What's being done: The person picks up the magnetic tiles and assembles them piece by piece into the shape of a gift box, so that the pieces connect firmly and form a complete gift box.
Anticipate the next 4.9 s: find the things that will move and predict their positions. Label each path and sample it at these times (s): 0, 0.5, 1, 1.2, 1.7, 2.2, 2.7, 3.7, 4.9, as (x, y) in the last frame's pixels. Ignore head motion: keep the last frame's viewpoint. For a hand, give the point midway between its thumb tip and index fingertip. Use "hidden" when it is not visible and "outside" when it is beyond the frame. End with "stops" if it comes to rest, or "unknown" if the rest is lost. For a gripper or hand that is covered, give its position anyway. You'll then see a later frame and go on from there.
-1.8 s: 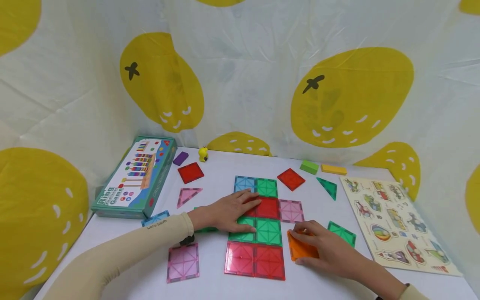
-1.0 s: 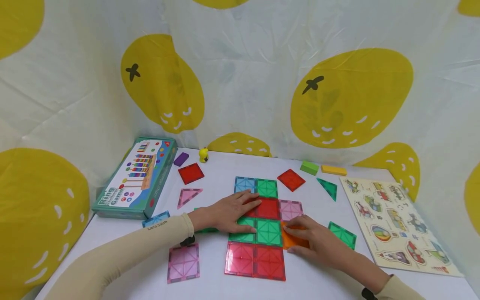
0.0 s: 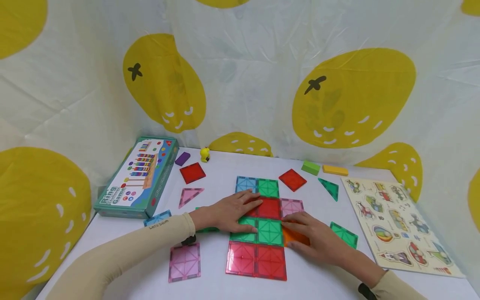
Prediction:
green square magnetic tile: (209, 229) (209, 229) (209, 229) (209, 229) (208, 219) (211, 215) (219, 205) (223, 203) (224, 200)
right hand: (289, 236) (276, 220) stops

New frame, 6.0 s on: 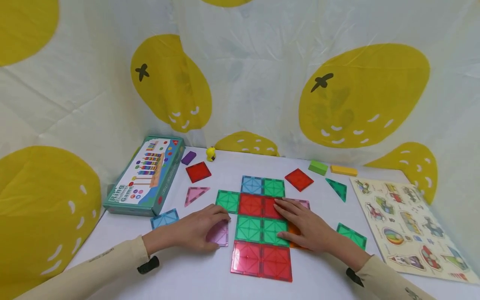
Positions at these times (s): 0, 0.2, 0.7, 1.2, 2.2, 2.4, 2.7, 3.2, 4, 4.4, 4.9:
pink square magnetic tile: (216, 233) (219, 231) (219, 229) (224, 226) stops
left hand: (229, 236) (231, 233) (225, 234) (229, 231) (250, 219) (252, 221) stops

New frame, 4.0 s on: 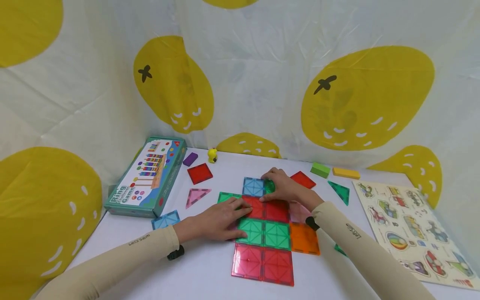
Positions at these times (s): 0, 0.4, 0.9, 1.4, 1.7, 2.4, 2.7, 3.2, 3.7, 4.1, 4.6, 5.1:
green square magnetic tile: (229, 198) (229, 198) (229, 198) (229, 198) (229, 198) (229, 198) (229, 198) (232, 203) (235, 198) (240, 197) stops
left hand: (254, 225) (254, 225) (254, 225) (254, 225) (254, 225) (233, 208) (230, 218) (232, 215) (234, 207) (241, 200) (247, 198) (244, 184)

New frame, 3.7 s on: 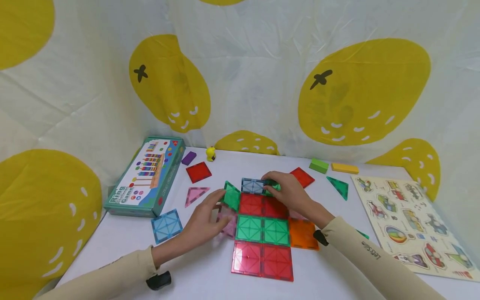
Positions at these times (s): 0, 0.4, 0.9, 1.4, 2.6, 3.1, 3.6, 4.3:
pink square magnetic tile: (295, 214) (295, 214) (295, 214) (295, 214) (295, 214) (295, 214) (297, 208) (297, 204)
left hand: (232, 204) (239, 198) (245, 196) (242, 181) (249, 178) stops
right hand: (267, 187) (268, 187) (267, 186) (267, 186) (309, 194) (317, 216) (317, 216) (315, 206)

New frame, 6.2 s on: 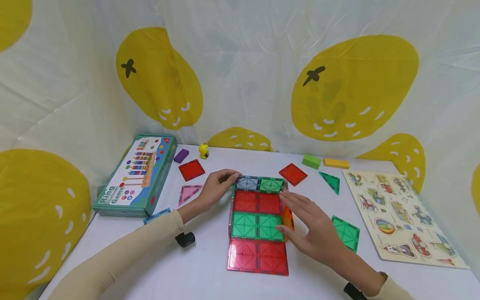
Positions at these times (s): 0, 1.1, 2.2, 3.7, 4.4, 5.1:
red square magnetic tile: (243, 254) (242, 255) (243, 245) (244, 235) stops
red square magnetic tile: (273, 257) hidden (273, 246) (273, 237) stops
left hand: (243, 175) (243, 176) (242, 176) (243, 185) (240, 202) (241, 172)
right hand: (283, 213) (252, 265) (258, 258) (260, 238) (261, 238) (265, 227)

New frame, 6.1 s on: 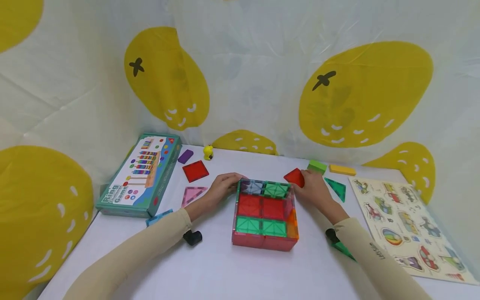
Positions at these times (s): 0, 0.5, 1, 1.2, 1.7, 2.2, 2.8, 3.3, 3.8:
red square magnetic tile: (296, 178) (301, 173) (292, 172) (279, 178) (257, 187) (252, 190) stops
right hand: (302, 181) (306, 176) (294, 174) (282, 181) (258, 193) (253, 194) (254, 196) (257, 195) (308, 196)

